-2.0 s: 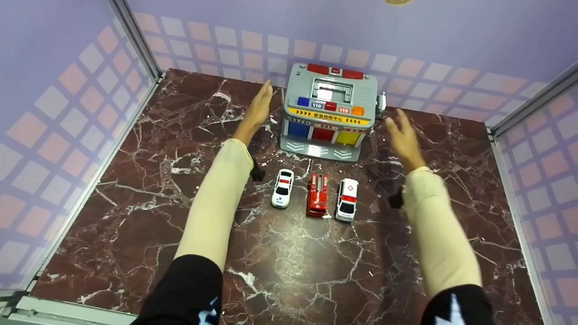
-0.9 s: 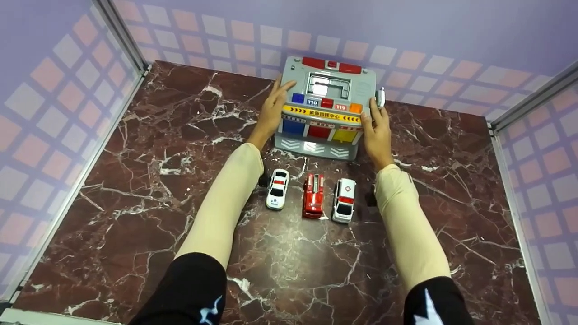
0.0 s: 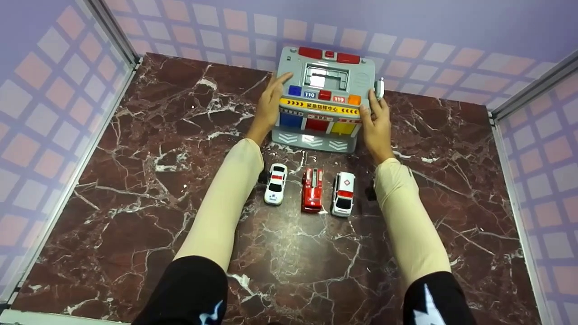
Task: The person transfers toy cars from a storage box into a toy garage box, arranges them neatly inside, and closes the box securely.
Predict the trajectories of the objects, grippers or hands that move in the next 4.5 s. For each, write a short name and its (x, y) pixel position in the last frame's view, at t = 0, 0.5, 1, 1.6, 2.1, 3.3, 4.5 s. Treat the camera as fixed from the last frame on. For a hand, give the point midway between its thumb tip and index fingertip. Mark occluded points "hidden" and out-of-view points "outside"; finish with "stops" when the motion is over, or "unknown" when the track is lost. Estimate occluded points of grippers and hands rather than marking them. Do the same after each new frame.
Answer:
grey toy garage box: (322, 99) (321, 103) (322, 111) stops
left hand: (283, 75) (282, 79) (280, 88) (281, 87) (280, 89) (278, 85) (280, 84)
right hand: (363, 94) (363, 99) (360, 110) (362, 91) (359, 90) (363, 91) (366, 89)

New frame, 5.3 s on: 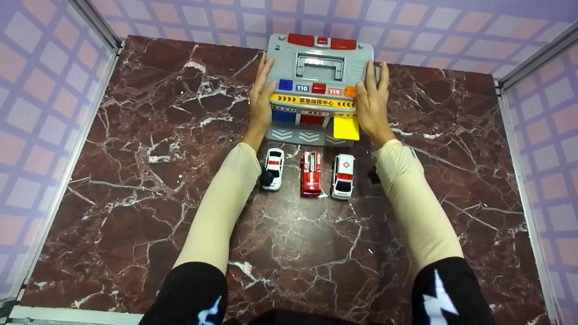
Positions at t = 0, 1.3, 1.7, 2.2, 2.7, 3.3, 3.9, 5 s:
white toy ambulance: (343, 176) (343, 176) (343, 176) (343, 175) (343, 176) (344, 175) (345, 175) (350, 162)
right hand: (363, 68) (361, 157) (344, 170) (344, 172) (343, 185) (339, 195) (338, 195) (342, 183)

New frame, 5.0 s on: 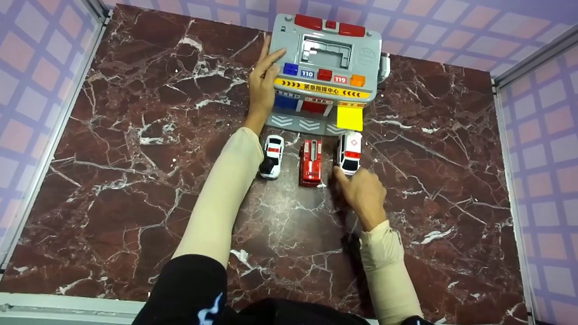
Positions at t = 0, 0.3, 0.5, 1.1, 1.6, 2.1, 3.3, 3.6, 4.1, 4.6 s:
white toy ambulance: (350, 153) (348, 150) (348, 149) (347, 144) (345, 142) (345, 141) stops
right hand: (341, 174) (339, 172) (339, 170) (338, 165) (338, 162) (338, 160) (337, 155) stops

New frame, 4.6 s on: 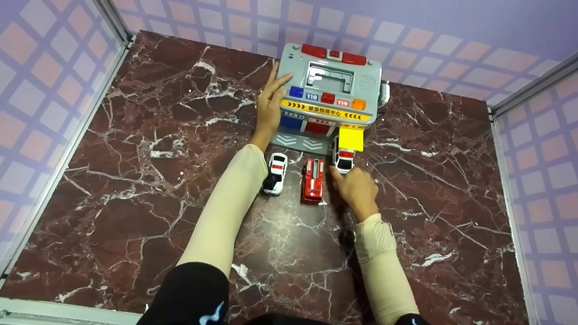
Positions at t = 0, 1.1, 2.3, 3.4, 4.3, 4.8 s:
white toy ambulance: (344, 157) (343, 155) (344, 153) (342, 151) (339, 148) (337, 145)
right hand: (338, 171) (336, 168) (337, 163) (338, 157) (336, 151) (335, 147)

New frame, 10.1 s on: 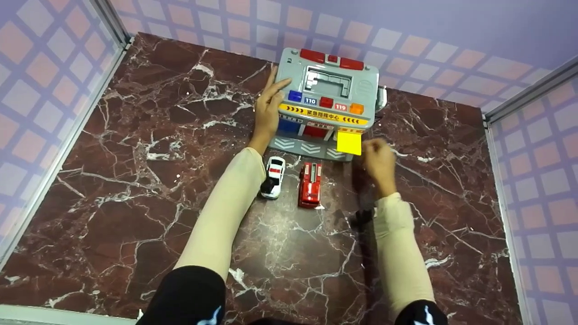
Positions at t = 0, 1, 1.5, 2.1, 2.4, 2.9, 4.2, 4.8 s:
yellow garage door flap: (350, 144) (347, 144) (345, 145) (342, 143) (341, 141) stops
right hand: (362, 141) (352, 122) (350, 121) stops

